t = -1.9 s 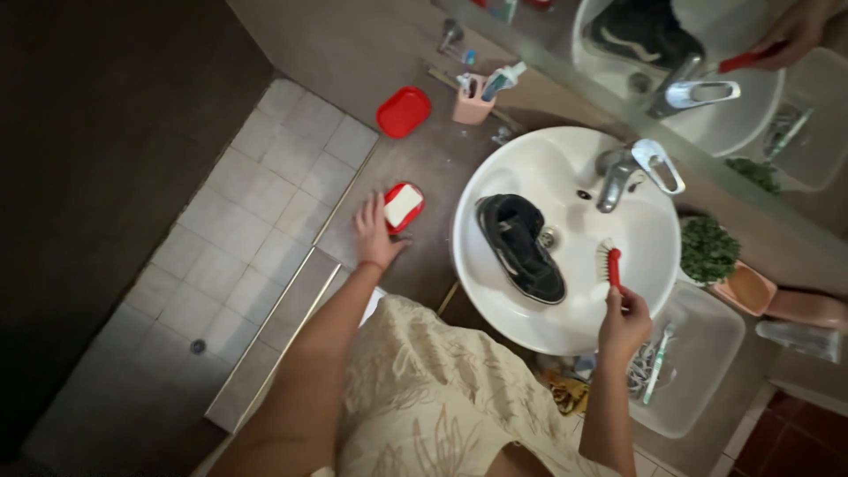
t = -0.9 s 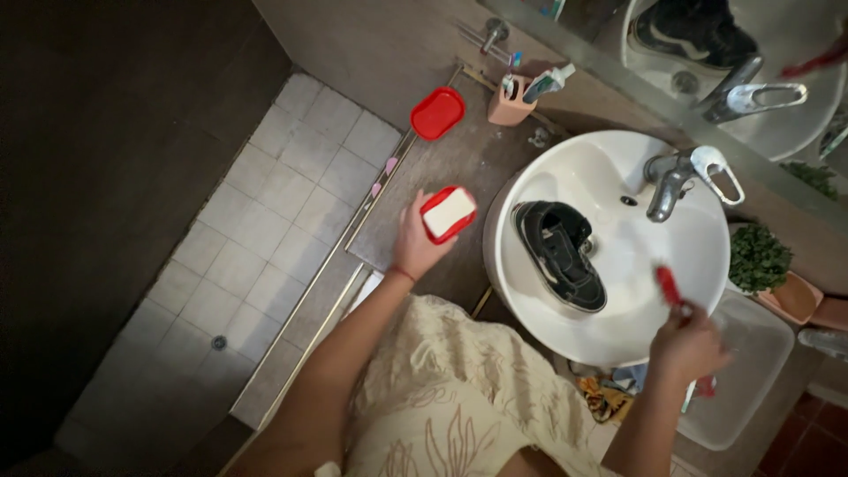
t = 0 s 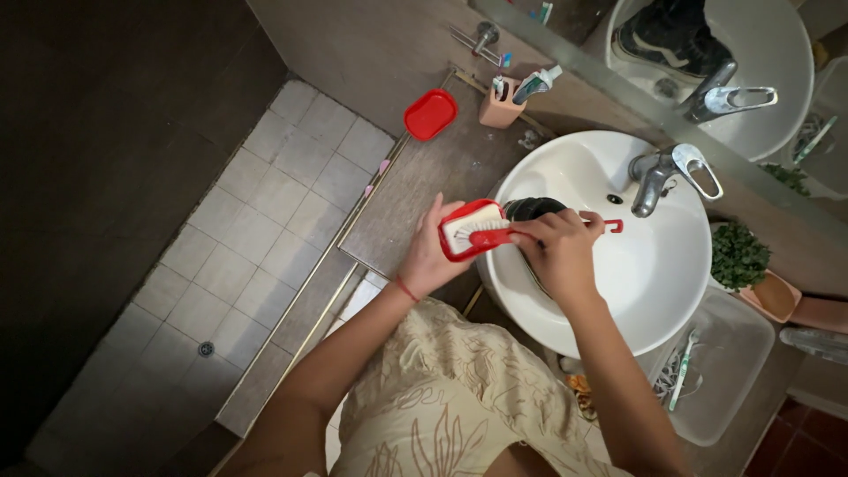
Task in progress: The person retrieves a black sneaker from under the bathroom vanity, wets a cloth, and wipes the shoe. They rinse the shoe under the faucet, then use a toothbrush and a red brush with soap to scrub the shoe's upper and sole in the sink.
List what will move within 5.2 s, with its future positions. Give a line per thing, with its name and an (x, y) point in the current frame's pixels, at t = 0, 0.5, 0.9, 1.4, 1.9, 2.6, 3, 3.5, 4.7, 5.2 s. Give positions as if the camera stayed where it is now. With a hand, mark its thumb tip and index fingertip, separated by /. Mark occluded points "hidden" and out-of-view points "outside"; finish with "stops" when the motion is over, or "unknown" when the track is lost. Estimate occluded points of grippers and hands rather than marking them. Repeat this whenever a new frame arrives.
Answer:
red scrub brush: (527, 235) (557, 232) (525, 235) (529, 234) (522, 231) (513, 232) (543, 227) (524, 236) (535, 236) (573, 233)
red soap dish with white soap: (473, 229) (474, 236) (471, 234) (474, 234) (471, 237) (475, 237) (476, 242) (476, 241) (470, 240) (445, 231)
left hand: (476, 256)/(441, 193) (473, 260)/(443, 198) (475, 260)/(448, 204) (475, 260)/(452, 204) (475, 265)/(441, 205) (476, 266)/(454, 206) (477, 268)/(453, 212) (477, 268)/(457, 208) (475, 272)/(445, 206) (451, 260)/(415, 206)
right hand: (510, 237)/(513, 230) (531, 234)/(535, 228) (501, 235)/(507, 233) (509, 236)/(512, 232) (505, 235)/(507, 229) (494, 239)/(500, 232) (514, 233)/(521, 226) (504, 241)/(510, 234) (505, 244)/(517, 239) (575, 223)/(565, 241)

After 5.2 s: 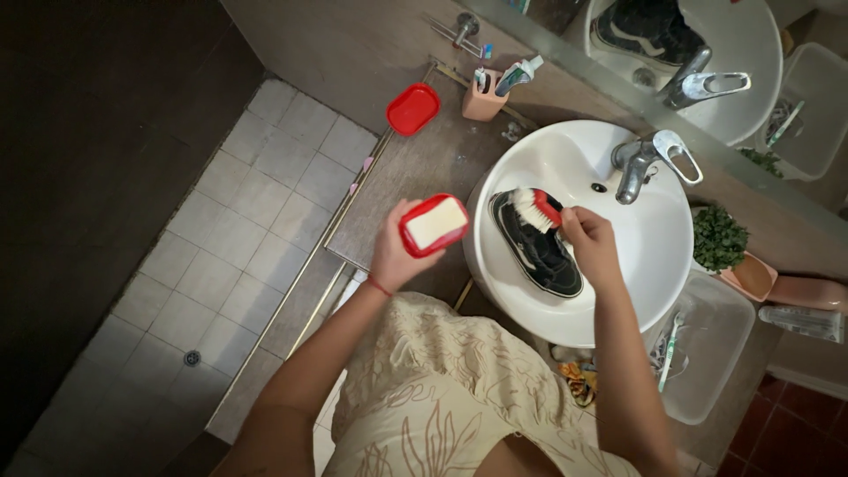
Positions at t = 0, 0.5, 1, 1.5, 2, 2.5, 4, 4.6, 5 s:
black sneaker: (535, 246) (535, 246) (535, 246) (535, 246) (539, 243) (586, 256) (538, 232) (542, 234) (546, 238)
red scrub brush: (562, 220) (581, 252) (621, 283) (666, 317) (713, 339) (749, 296) (606, 269) (618, 268) (629, 231)
left hand: (442, 252)/(403, 199) (432, 242)/(408, 202) (448, 254)/(423, 203) (574, 269)/(577, 238) (570, 267)/(565, 266) (633, 276)/(607, 269) (572, 224)/(557, 227) (573, 232)/(560, 233) (580, 235)/(564, 237)
right hand: (564, 209)/(554, 228) (584, 248)/(571, 268) (621, 277)/(612, 296) (669, 311)/(657, 327) (732, 331)/(696, 339) (751, 308)/(759, 283) (609, 275)/(609, 252) (619, 276)/(621, 252) (629, 244)/(633, 219)

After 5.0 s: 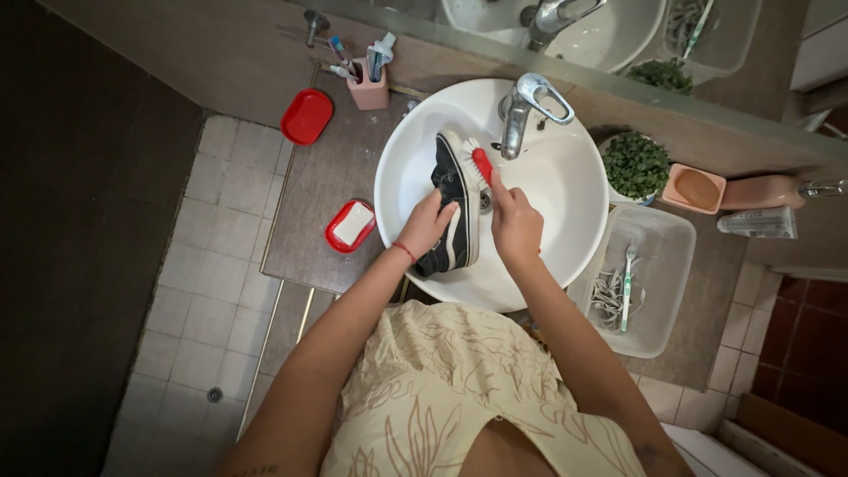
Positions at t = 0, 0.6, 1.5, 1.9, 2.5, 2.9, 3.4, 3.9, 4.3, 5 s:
red scrub brush: (494, 187) (492, 193) (494, 243) (501, 215) (500, 229) (498, 223) (508, 229) (518, 241) (495, 236) (497, 215)
right hand: (500, 200)/(492, 175) (500, 205)/(487, 183) (499, 248)/(492, 228) (504, 226)/(495, 204) (505, 239)/(494, 218) (502, 229)/(492, 210) (511, 236)/(501, 217) (510, 243)/(504, 229) (495, 242)/(489, 223) (487, 213)/(486, 200)

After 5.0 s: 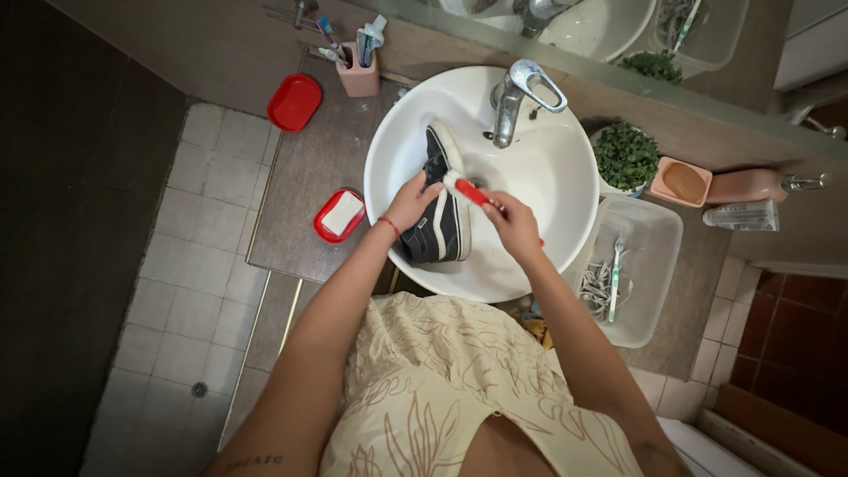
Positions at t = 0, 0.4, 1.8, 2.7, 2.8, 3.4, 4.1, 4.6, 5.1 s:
red scrub brush: (492, 207) (502, 229) (488, 217) (497, 242) (491, 229) (489, 222) (485, 206) (488, 215) (493, 234)
right hand: (482, 205)/(481, 191) (492, 224)/(491, 215) (478, 213)/(481, 205) (483, 235)/(485, 228) (481, 222)/(484, 213) (479, 215)/(482, 207) (474, 202)/(478, 196) (474, 211)/(478, 205) (481, 227)/(485, 222)

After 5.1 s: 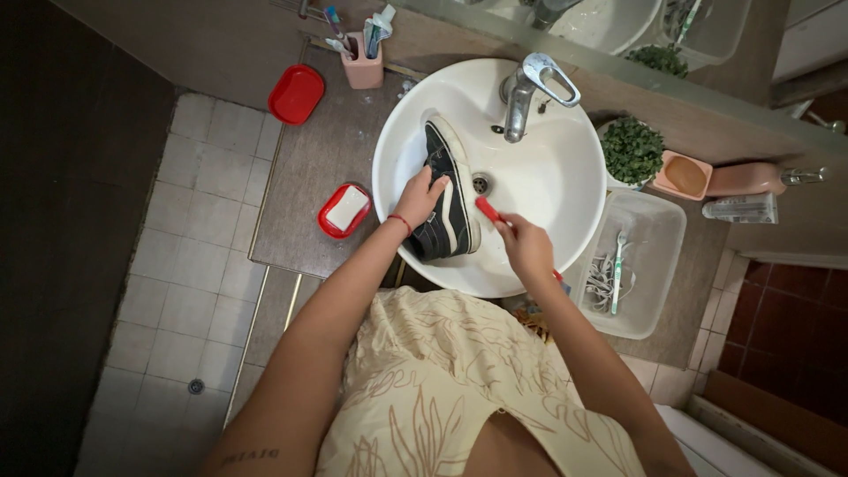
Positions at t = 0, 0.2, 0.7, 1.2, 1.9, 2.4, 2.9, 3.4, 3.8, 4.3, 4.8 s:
red scrub brush: (507, 229) (498, 201) (501, 212) (518, 233) (492, 180) (491, 182) (489, 186) (492, 201) (503, 239) (495, 211) (493, 197)
right hand: (496, 222)/(498, 217) (488, 195)/(491, 190) (488, 208)/(491, 202) (506, 222)/(510, 218) (469, 173)/(473, 179) (467, 178)/(472, 178) (488, 187)/(493, 165) (486, 199)/(487, 181) (495, 230)/(494, 216) (491, 210)/(490, 198) (492, 198)/(491, 183)

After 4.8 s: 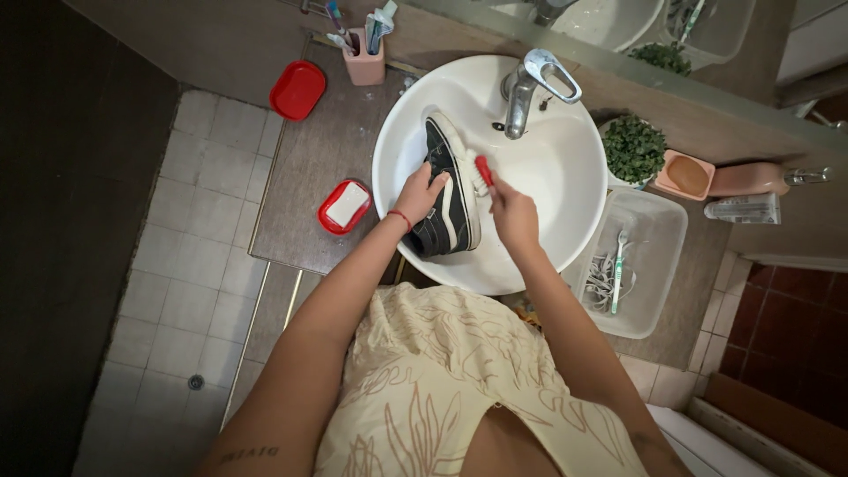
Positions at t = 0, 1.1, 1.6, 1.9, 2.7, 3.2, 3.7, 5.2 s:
red scrub brush: (493, 191) (495, 194) (494, 209) (493, 208) (499, 219) (505, 234) (504, 239) (498, 199)
right hand: (492, 192)/(491, 176) (490, 198)/(491, 184) (490, 208)/(490, 194) (489, 209)/(489, 195) (492, 217)/(490, 202) (498, 232)/(496, 218) (498, 238)/(496, 223) (489, 200)/(487, 187)

